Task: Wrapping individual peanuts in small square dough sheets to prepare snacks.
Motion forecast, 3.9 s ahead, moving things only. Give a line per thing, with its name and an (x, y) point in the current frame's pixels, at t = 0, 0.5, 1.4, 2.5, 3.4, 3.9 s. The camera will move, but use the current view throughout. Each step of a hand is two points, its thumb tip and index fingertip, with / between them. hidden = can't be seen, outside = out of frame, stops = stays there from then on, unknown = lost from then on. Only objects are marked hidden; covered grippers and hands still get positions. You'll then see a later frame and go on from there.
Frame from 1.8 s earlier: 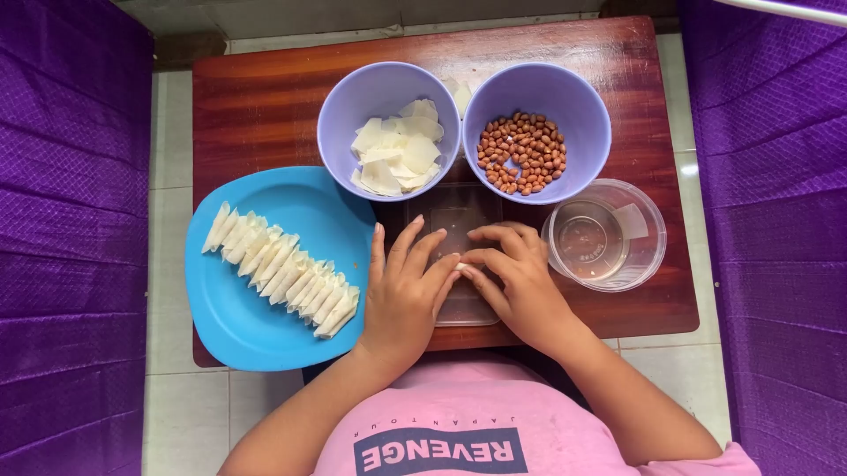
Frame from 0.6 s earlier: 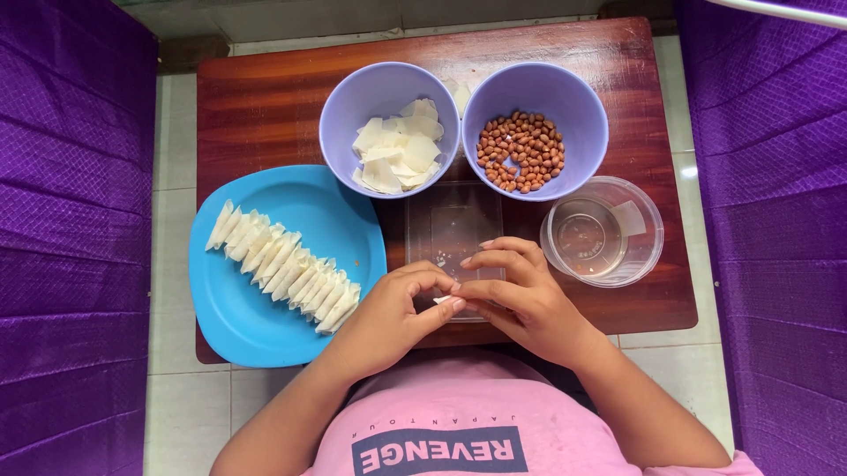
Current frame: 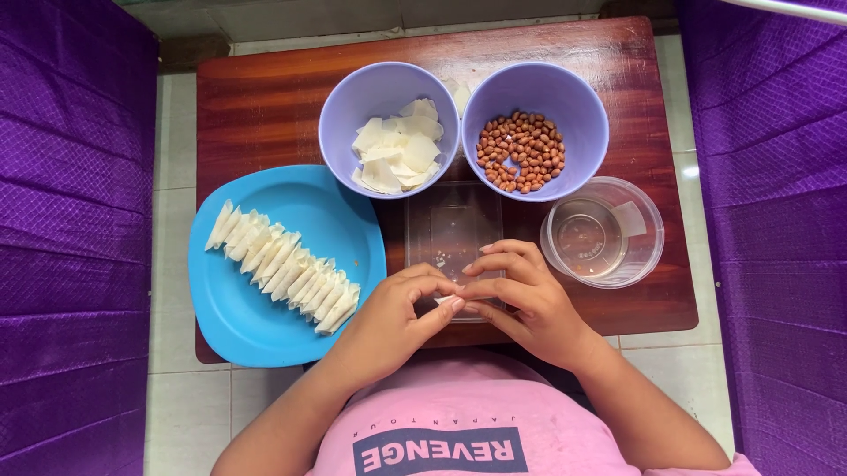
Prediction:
rolled white dough snack: (447, 300) (419, 316) (298, 314) (226, 241) (226, 233) hidden
left hand: (459, 305)/(468, 300) (422, 325)/(425, 304) (301, 320)/(297, 309) (221, 246)/(220, 242) (226, 246)/(214, 245) (328, 207)/(320, 183)
right hand: (466, 303)/(461, 292) (434, 322)/(425, 308) (302, 312)/(302, 305) (231, 230)/(232, 228) (229, 233)/(221, 225) (423, 196)/(418, 183)

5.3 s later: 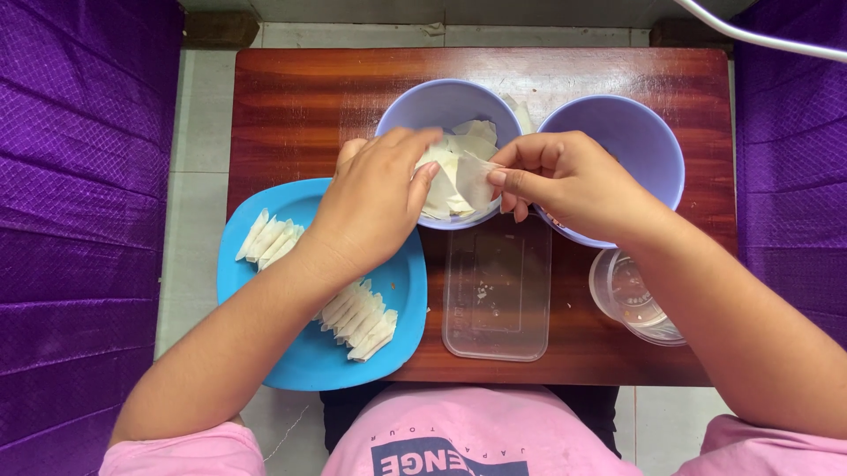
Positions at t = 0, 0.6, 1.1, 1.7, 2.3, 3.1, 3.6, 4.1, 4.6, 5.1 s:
small square dough sheet: (475, 176) (502, 317) (517, 344) (507, 320) (513, 320) (515, 337) (507, 306) stops
left hand: (431, 160)/(440, 142) (489, 321)/(502, 316) (499, 349)/(502, 351) (491, 315)/(485, 308) (519, 336)/(502, 249) (510, 330)/(516, 266) (485, 311)/(495, 295) (498, 319)/(496, 309) (524, 317)/(531, 302) (532, 188)/(533, 210)
right hand: (495, 179)/(484, 188) (517, 323)/(510, 329) (537, 342)/(531, 336) (516, 321)/(526, 327) (528, 323)/(516, 329) (527, 337)/(527, 308) (515, 302)/(519, 292) (514, 324)/(512, 312) (584, 316)/(587, 297) (627, 220)/(609, 200)

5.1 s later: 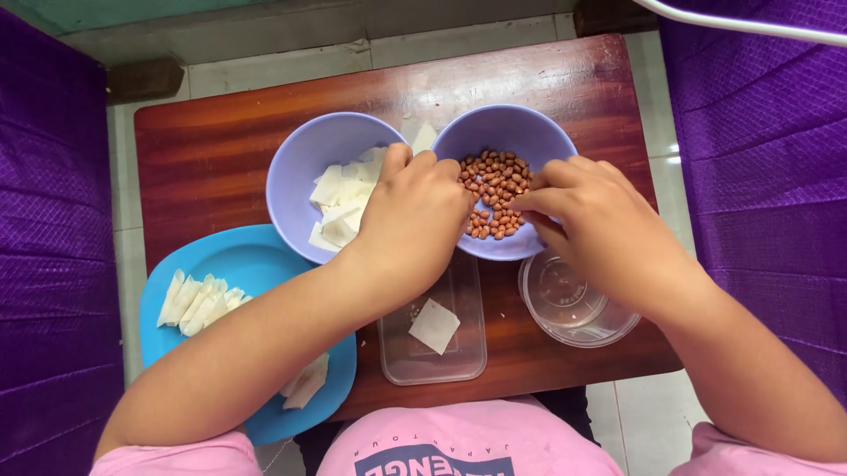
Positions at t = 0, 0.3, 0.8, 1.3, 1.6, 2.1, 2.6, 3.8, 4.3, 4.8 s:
left hand: (441, 208)/(446, 230) (467, 197)/(463, 206) (469, 206)/(470, 216) (477, 237)/(461, 252) (411, 353)/(404, 347) (420, 341)/(422, 322) (422, 339)/(428, 316) (420, 341)/(427, 319) (419, 353)/(421, 352) (420, 347)/(419, 344)
right hand: (534, 228)/(514, 210) (526, 218)/(525, 224) (510, 211)/(515, 203) (489, 226)/(503, 222) (449, 353)/(458, 348) (442, 341)/(444, 340) (439, 338)/(431, 333) (442, 343)/(433, 335) (439, 343)/(433, 338) (438, 339)/(430, 324)

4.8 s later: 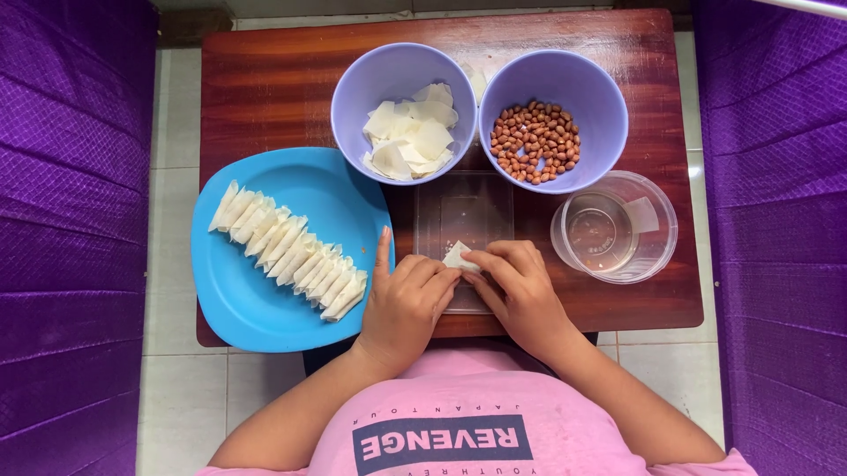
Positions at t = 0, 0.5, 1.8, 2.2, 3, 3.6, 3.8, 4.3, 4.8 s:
left hand: (456, 276)/(455, 273) (460, 277)/(456, 272) (460, 279)/(449, 271) (458, 274)/(448, 266) (454, 273)/(449, 257) (457, 265)/(456, 265) stops
right hand: (472, 273)/(468, 255) (468, 273)/(469, 266) (470, 270)/(471, 265) (468, 266)/(471, 262) (463, 265)/(467, 257) (463, 263)/(467, 257) (465, 263)/(467, 257) (592, 257)/(578, 247) (627, 241)/(606, 235)

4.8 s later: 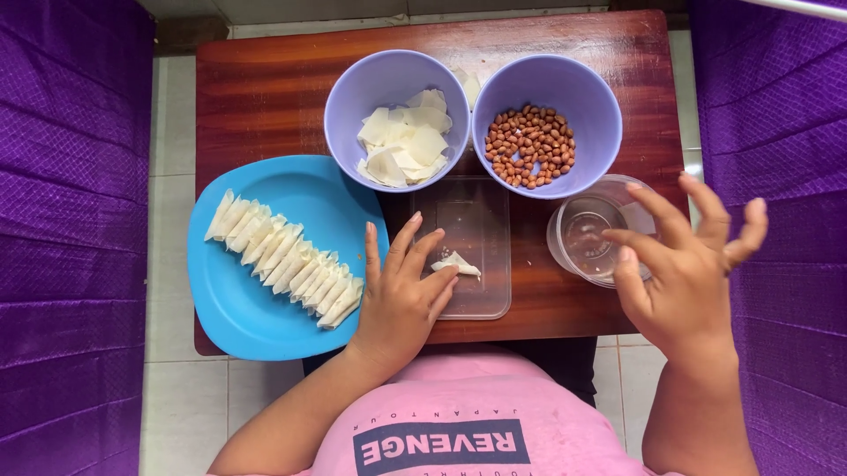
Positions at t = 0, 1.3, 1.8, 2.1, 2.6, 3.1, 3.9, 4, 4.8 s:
right hand: (624, 249)/(603, 242) (470, 270)/(453, 262) (481, 271)/(467, 265) (475, 269)/(457, 260) (474, 271)/(454, 259) (462, 273)/(464, 262) (466, 285)/(465, 278) (465, 282)/(465, 277) (466, 279)/(466, 270)

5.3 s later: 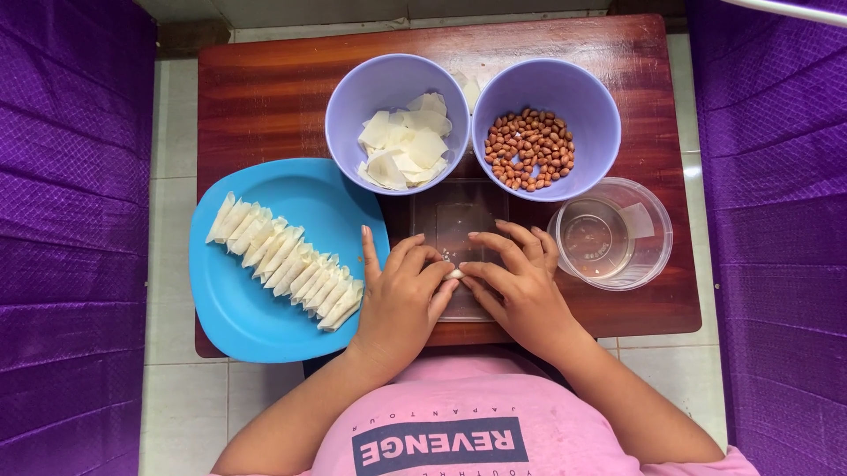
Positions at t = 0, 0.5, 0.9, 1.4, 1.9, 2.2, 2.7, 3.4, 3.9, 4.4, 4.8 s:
small square dough sheet: (454, 274) (454, 274) (465, 278) (446, 294) (441, 302) (426, 313) (370, 336) (272, 309) (214, 237) (232, 228) (232, 233)
left hand: (454, 280)/(449, 271) (456, 280)/(452, 263) (464, 284)/(462, 270) (464, 298)/(465, 295) (461, 305)/(461, 300) (443, 319)/(445, 309) (389, 354)/(385, 318) (277, 315)/(267, 302) (214, 243)/(210, 237) (224, 236)/(222, 236) (231, 238)/(220, 237)
right hand: (467, 277)/(466, 270) (466, 278)/(465, 271) (473, 286)/(468, 275) (469, 302)/(465, 286) (466, 304)/(460, 297) (450, 312)/(446, 305) (391, 337)/(385, 325) (281, 313)/(268, 303) (220, 235)/(219, 228) (241, 226)/(238, 217) (240, 229)/(236, 219)

